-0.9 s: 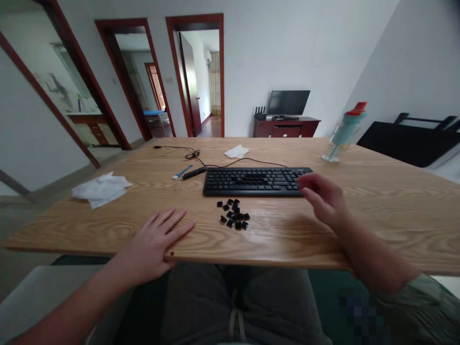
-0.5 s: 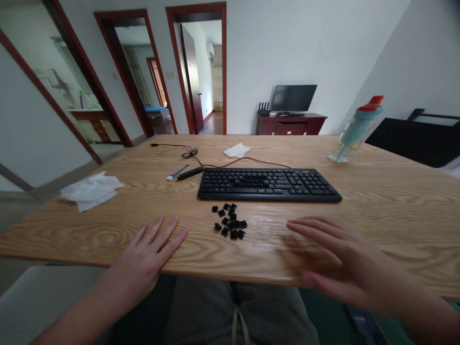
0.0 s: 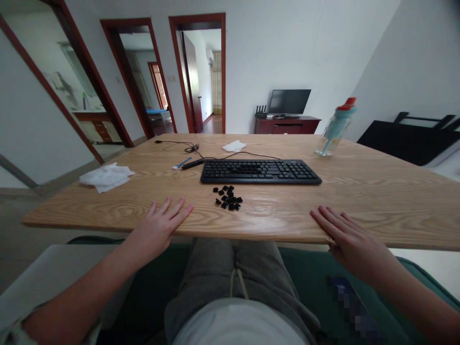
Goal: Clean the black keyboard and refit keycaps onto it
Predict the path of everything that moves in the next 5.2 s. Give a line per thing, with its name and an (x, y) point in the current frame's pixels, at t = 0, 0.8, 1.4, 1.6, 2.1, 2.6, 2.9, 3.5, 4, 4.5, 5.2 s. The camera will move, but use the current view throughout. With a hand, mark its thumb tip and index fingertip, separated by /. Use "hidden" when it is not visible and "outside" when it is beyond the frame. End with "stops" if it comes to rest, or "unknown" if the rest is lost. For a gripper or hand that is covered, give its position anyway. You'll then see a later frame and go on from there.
black keycap: hidden (223, 196) (233, 168) (237, 167) (236, 164) (230, 166) (230, 167) hidden hidden hidden hidden
black keycap: hidden (233, 198) (245, 173) (248, 169) (242, 164) (248, 162) (252, 159) hidden hidden hidden hidden
left hand: (165, 226)/(192, 207) (217, 202)/(218, 198) (234, 171)/(235, 166) (238, 169)/(237, 163) (239, 168)/(241, 164) (230, 169)/(232, 166) (229, 170)/(229, 167) (227, 170)/(232, 168) (232, 169)/(232, 168) stops
right hand: (334, 236)/(314, 211) (236, 206)/(233, 199) (245, 178)/(245, 179) (248, 173)/(248, 173) (240, 167)/(244, 167) (248, 164)/(248, 165) (252, 161)/(251, 161) (251, 166)/(249, 165) stops

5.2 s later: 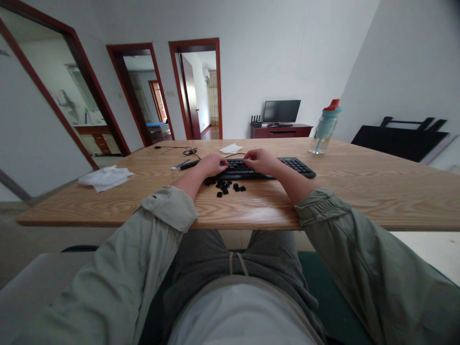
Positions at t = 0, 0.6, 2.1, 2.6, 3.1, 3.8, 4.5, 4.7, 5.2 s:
black-handled screwdriver: (188, 165) (188, 165) (188, 165) (188, 165) (192, 163) (239, 146) (243, 148) stops
left hand: (227, 167)/(227, 167) (227, 167)/(228, 166) (217, 167)/(226, 163) (215, 166)/(223, 165) (189, 164)/(190, 165) (228, 156)/(229, 154) (225, 166)/(227, 165) stops
right hand: (246, 163)/(244, 164) (245, 163)/(244, 165) (245, 164)/(244, 166) (245, 164)/(244, 166) (244, 165)/(244, 167) (225, 148)/(227, 156) (232, 153)/(234, 161) stops

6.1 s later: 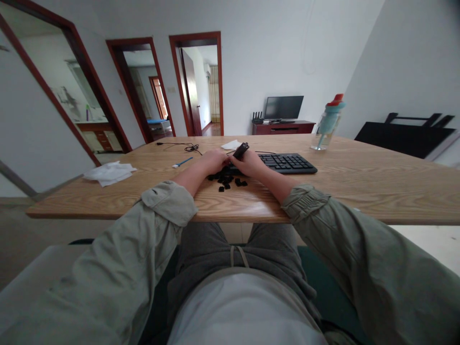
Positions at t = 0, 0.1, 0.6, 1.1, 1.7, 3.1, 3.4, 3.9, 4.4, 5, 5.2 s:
black-handled screwdriver: (240, 151) (241, 150) (242, 159) (245, 151) (243, 148) (252, 142) stops
left hand: (227, 163)/(228, 165) (228, 163)/(228, 165) (225, 165)/(226, 164) (229, 162)/(232, 158) (228, 161)/(231, 161) (229, 152)/(231, 152) (233, 152)/(233, 153) (233, 157)/(234, 154) (239, 162)/(237, 154) (231, 159)/(235, 150) (235, 159)/(236, 152)
right hand: (230, 157)/(233, 160) (230, 156)/(233, 160) (234, 164)/(236, 162) (232, 154)/(236, 156) (233, 149)/(233, 150) (239, 142)/(239, 150) (240, 140)/(239, 149) (240, 141)/(240, 151) (244, 134)/(244, 147) stops

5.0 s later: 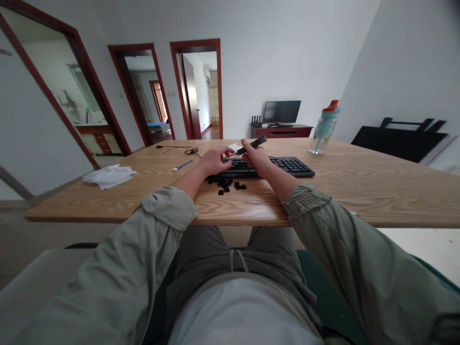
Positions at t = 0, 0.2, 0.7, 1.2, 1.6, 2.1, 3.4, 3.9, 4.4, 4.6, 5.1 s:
left hand: (230, 162)/(234, 154) (234, 162)/(234, 155) (230, 159)/(232, 157) (231, 163)/(235, 159) (229, 161)/(233, 157) (228, 160)/(234, 154) (232, 162)/(234, 161) stops

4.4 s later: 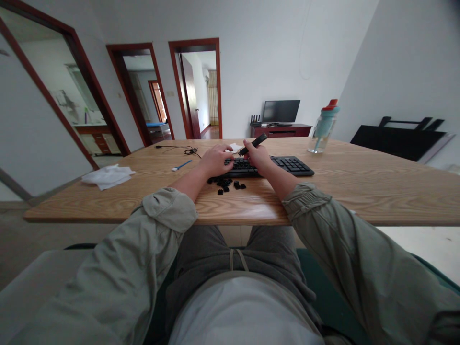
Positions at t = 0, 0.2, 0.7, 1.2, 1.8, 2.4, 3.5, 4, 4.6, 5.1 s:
black-handled screwdriver: (252, 146) (251, 146) (251, 146) (251, 146) (252, 146) (252, 146) (251, 146) (252, 146) (244, 153) (245, 152)
right hand: (244, 140)/(244, 153) (244, 139)/(244, 153) (244, 139)/(244, 153) (243, 140)/(243, 153) (243, 139)/(244, 153) (244, 139)/(245, 153) (244, 140)/(244, 154) (243, 141)/(244, 153) (236, 159)/(235, 157) (234, 158)/(235, 157)

